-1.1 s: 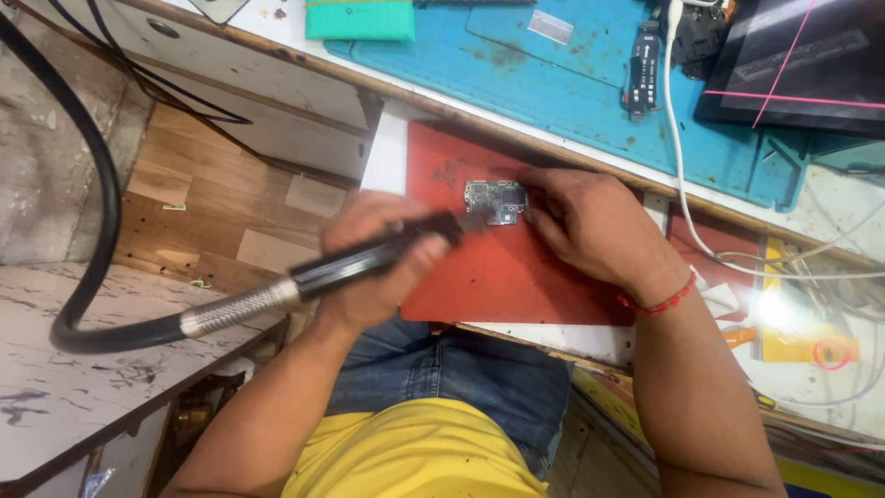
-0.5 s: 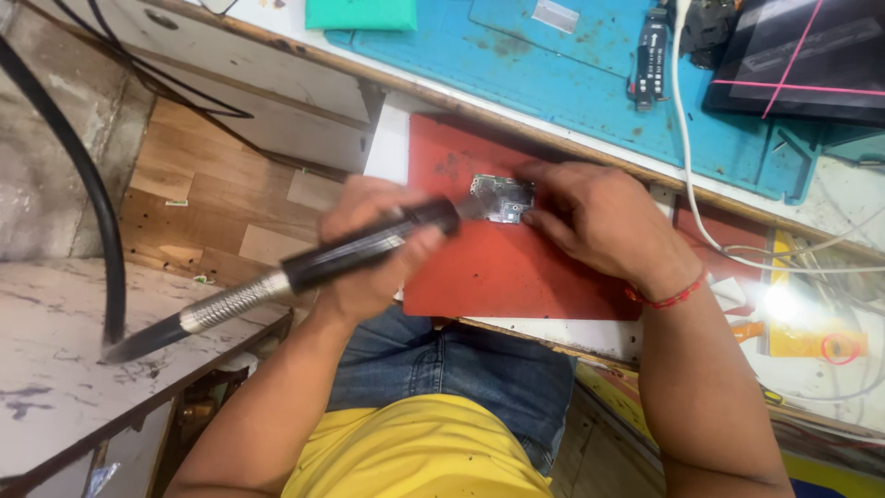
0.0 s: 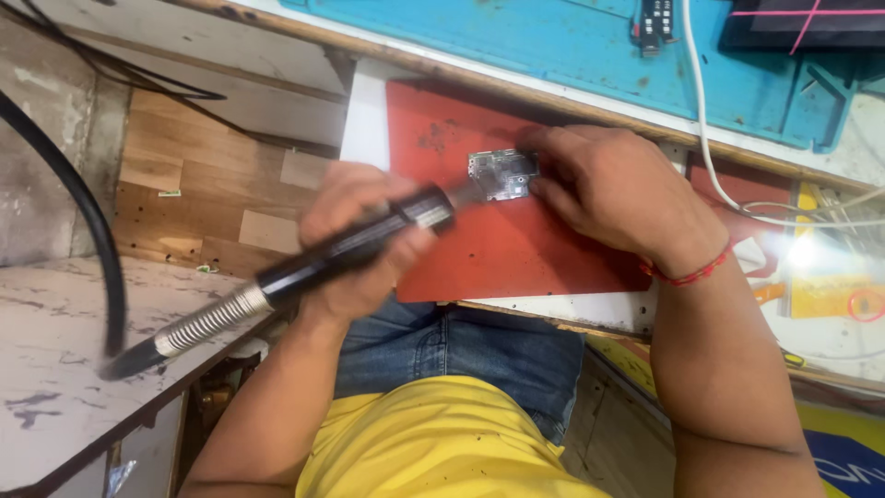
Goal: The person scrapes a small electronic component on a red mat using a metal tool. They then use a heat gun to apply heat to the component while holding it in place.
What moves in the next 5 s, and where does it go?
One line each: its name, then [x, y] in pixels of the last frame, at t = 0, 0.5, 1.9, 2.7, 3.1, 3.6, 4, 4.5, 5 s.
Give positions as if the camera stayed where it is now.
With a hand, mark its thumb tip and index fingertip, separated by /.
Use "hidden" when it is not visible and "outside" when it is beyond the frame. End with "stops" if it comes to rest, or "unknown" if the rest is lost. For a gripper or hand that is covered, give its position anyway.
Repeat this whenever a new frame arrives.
black heat gun with hose: [355, 249] [365, 242] [339, 217] [337, 226] [356, 234] [346, 222] [372, 253] [373, 252] [352, 242]
left hand: [424, 224]/[406, 192] [436, 221]/[412, 184] [426, 210]/[397, 173] [420, 212]/[395, 173] [433, 229]/[411, 190] [428, 214]/[408, 184] [443, 230]/[421, 194] [446, 240]/[423, 188] [426, 232]/[406, 186]
right hand: [545, 184]/[526, 137] [538, 184]/[526, 142] [537, 180]/[528, 142] [538, 181]/[538, 146] [535, 188]/[530, 150] [540, 185]/[531, 145] [542, 181]/[539, 140] [542, 182]/[535, 147] [539, 174]/[545, 149]

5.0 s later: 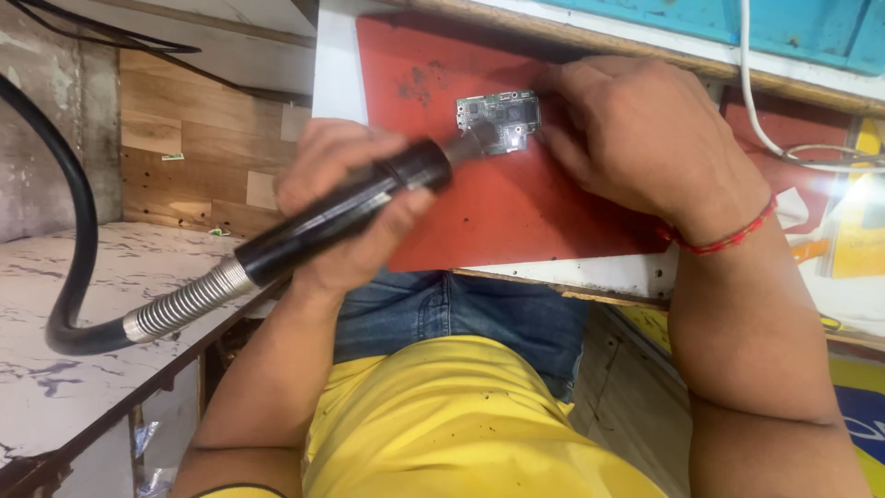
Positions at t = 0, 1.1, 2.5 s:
black heat gun with hose: [343, 213] [338, 209] [332, 198]
left hand: [423, 198]/[398, 147] [408, 180]/[392, 146] [421, 177]/[394, 141]
right hand: [549, 125]/[555, 95] [546, 146]/[535, 83] [546, 142]/[530, 101]

